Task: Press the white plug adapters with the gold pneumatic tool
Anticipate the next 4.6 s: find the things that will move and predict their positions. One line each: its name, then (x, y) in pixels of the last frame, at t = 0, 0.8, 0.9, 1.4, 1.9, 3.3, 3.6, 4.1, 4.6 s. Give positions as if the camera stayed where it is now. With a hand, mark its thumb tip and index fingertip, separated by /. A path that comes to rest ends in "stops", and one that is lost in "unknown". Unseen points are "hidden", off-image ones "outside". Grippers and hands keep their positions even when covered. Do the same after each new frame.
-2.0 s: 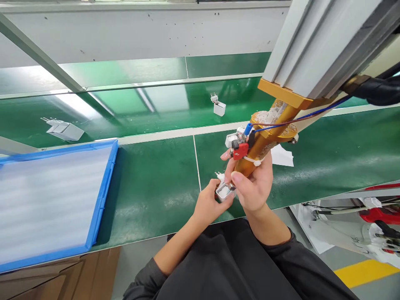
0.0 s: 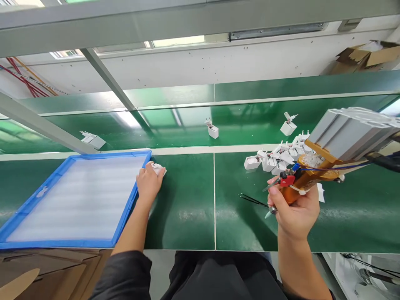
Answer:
gold pneumatic tool: (317, 165) (329, 179) (329, 177) (321, 169) (303, 150) (306, 150) (310, 149) (314, 148) (319, 155)
white plug adapter: (213, 131) (214, 130) (223, 146) (231, 207) (237, 211) (242, 222) (244, 220) (232, 212) (201, 203)
left hand: (166, 169)/(156, 166) (216, 141)/(202, 120) (221, 164)/(212, 135) (228, 217)/(231, 195) (237, 219)/(237, 206) (249, 223)/(246, 212) (254, 223)/(247, 205) (237, 216)/(234, 209) (206, 210)/(205, 198)
right hand: (269, 188)/(286, 181) (280, 194)/(294, 181) (280, 194)/(295, 181) (273, 195)/(285, 186) (238, 191)/(264, 179) (231, 194)/(258, 178) (242, 190)/(257, 182) (261, 193)/(266, 176) (260, 183)/(280, 176)

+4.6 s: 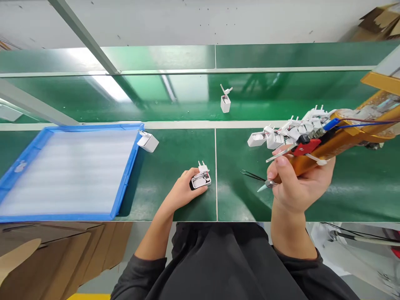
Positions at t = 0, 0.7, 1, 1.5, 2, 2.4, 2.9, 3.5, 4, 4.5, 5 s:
gold pneumatic tool: (369, 118) (358, 127) (355, 128) (339, 137) (342, 150) (356, 148) (359, 138) (332, 122) (324, 123) (342, 115) (360, 112)
white plug adapter: (201, 178) (203, 176) (202, 177) (152, 140) (159, 142) stops
white plug adapter: (226, 103) (226, 103) (226, 103) (226, 103) (190, 90) (229, 153) (231, 188) (234, 193) (235, 194) (241, 194) (246, 194)
left hand: (205, 185)/(204, 174) (203, 177)/(206, 165) (206, 179)/(202, 172) (160, 142)/(149, 132) (197, 105)/(179, 83) (222, 171)/(220, 133) (228, 195)/(233, 175) (236, 197)/(238, 186) (238, 199)/(241, 188) unknown
right hand: (276, 156)/(301, 148) (277, 160)/(301, 153) (278, 160)/(299, 155) (282, 161)/(295, 159) (289, 170)/(300, 162) (291, 171)/(310, 155) (288, 171)/(307, 157) (245, 171)/(275, 155) (247, 170)/(272, 159) (242, 169)/(274, 155) (263, 176)/(280, 151)

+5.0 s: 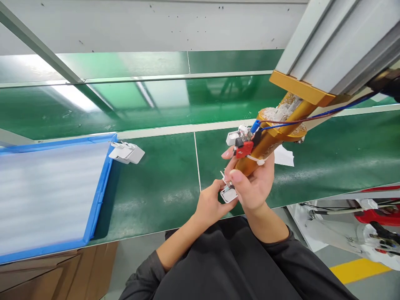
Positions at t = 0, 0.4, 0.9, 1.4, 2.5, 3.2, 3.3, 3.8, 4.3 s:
gold pneumatic tool: (289, 112) (297, 115) (302, 120) (304, 124) (306, 127) (304, 131) (304, 131) (300, 136) (299, 138)
white plug adapter: (135, 154) (135, 154) (135, 154) (135, 154) (135, 154) (135, 154) (135, 154) (131, 154) (127, 154)
white plug adapter: (228, 193) (219, 184) (219, 183) (219, 184) (211, 178) (212, 183) (214, 184) (147, 158) (140, 160)
left hand: (234, 196)/(231, 186) (215, 191)/(216, 179) (212, 192)/(215, 184) (216, 193)/(216, 185) (213, 177)/(214, 171) (216, 184)/(213, 177) (217, 187)/(214, 177) (154, 156)/(147, 149) (147, 157)/(129, 142)
right hand: (229, 173)/(242, 149) (251, 167)/(257, 147) (256, 167)/(260, 147) (259, 171)/(267, 148) (255, 158)/(275, 148) (258, 161)/(272, 152) (258, 160)/(272, 153) (257, 162)/(273, 155) (261, 161)/(274, 156)

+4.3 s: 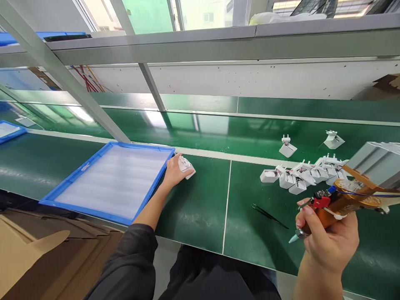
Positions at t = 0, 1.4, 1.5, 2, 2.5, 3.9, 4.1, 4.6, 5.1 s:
gold pneumatic tool: (353, 193) (345, 197) (347, 199) (354, 187) (333, 172) (326, 167) (328, 167) (334, 169) (342, 171)
white plug adapter: (182, 163) (172, 133) stops
white plug adapter: (188, 170) (177, 135) stops
white plug adapter: (288, 148) (264, 137) (262, 139) (239, 207) (239, 211) (254, 223) (257, 227) (259, 226) (249, 215)
left hand: (193, 169)/(184, 154) (269, 143)/(255, 126) (263, 146)/(252, 125) (233, 227)/(238, 190) (242, 219)/(239, 207) (260, 230)/(260, 217) (266, 232)/(266, 220) (268, 233)/(265, 218) (243, 223)/(247, 210)
right hand: (303, 204)/(320, 204) (314, 205)/(314, 201) (312, 208)/(316, 204) (307, 204)/(320, 197) (276, 195)/(293, 187) (254, 192)/(278, 182) (255, 191)/(276, 184) (260, 198)/(282, 182) (288, 200)/(299, 187)

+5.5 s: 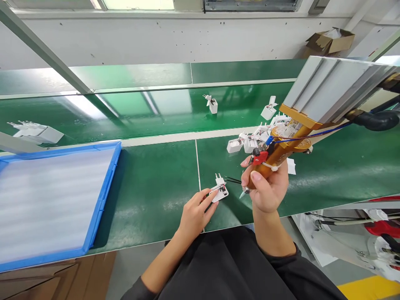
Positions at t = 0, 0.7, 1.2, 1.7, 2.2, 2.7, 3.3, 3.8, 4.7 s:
gold pneumatic tool: (292, 132) (295, 137) (296, 134) (298, 136) (298, 138) (297, 140) (294, 147) (294, 160) (305, 160)
white plug adapter: (219, 191) (217, 191) (212, 199) (211, 189) (212, 194) (202, 185) (125, 154) stops
white plug adapter: (212, 105) (212, 105) (212, 105) (212, 105) (212, 105) (212, 105) (212, 105) (229, 125) (244, 144)
left hand: (214, 200)/(218, 192) (219, 202)/(214, 183) (215, 197)/(215, 192) (216, 188)/(217, 184) (213, 197)/(216, 184) (200, 187)/(197, 176) (153, 127)/(135, 117) unknown
right hand: (252, 172)/(260, 159) (255, 176)/(265, 156) (252, 163)/(268, 155) (254, 163)/(269, 159) (258, 164)/(270, 158) (258, 164)/(270, 160) (262, 167)/(270, 162) (268, 171)/(271, 164) (279, 174)/(281, 168)

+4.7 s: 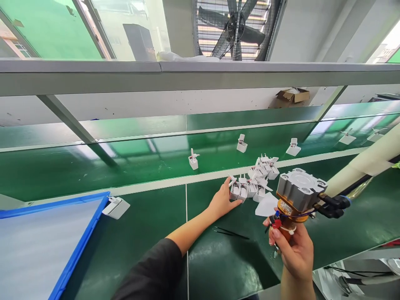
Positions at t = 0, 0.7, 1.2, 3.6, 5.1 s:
gold pneumatic tool: (292, 210) (291, 203) (277, 197) (254, 190) (269, 192)
white plug adapter: (194, 162) (193, 183) (207, 257) hidden (203, 261)
left hand: (240, 202)/(230, 178) (197, 191)/(189, 167) (211, 274)/(215, 247) unknown
right hand: (271, 226)/(273, 219) (267, 223)/(271, 216) (249, 231)/(255, 223) (214, 250)/(226, 217) (233, 226)/(248, 212)

